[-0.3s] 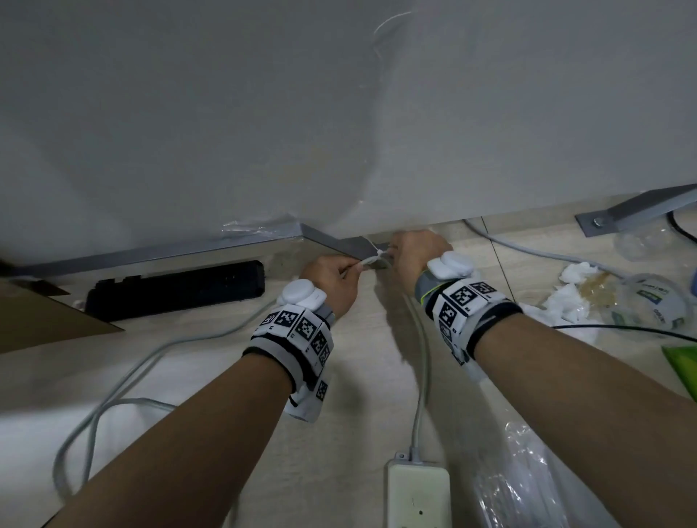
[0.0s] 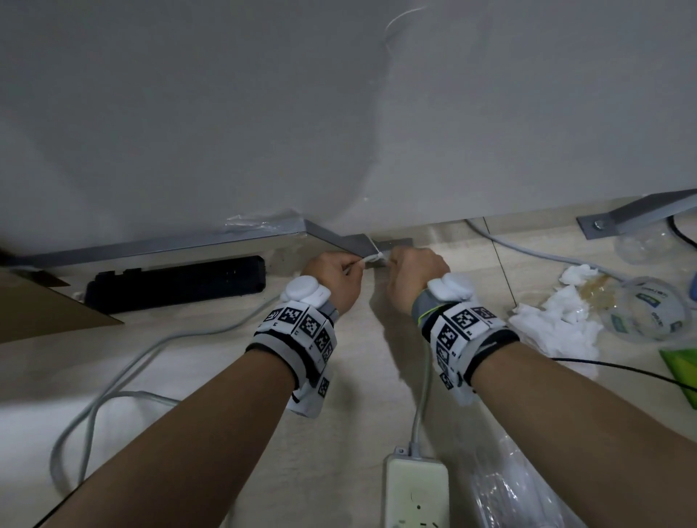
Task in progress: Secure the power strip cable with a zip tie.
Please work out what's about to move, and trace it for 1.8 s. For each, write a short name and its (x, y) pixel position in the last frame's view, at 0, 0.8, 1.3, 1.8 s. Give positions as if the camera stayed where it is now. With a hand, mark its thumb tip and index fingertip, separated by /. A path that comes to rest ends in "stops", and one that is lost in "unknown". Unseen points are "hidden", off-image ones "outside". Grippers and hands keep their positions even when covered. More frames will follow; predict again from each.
grey power strip cable: (368, 259) (368, 261) (355, 268) (342, 298)
left hand: (364, 261)/(367, 259) (363, 262)/(366, 266) (352, 275)/(347, 262) (312, 436)/(306, 395)
right hand: (396, 265)/(394, 266) (411, 263)/(403, 266) (385, 304)/(399, 295) (356, 497)/(407, 438)

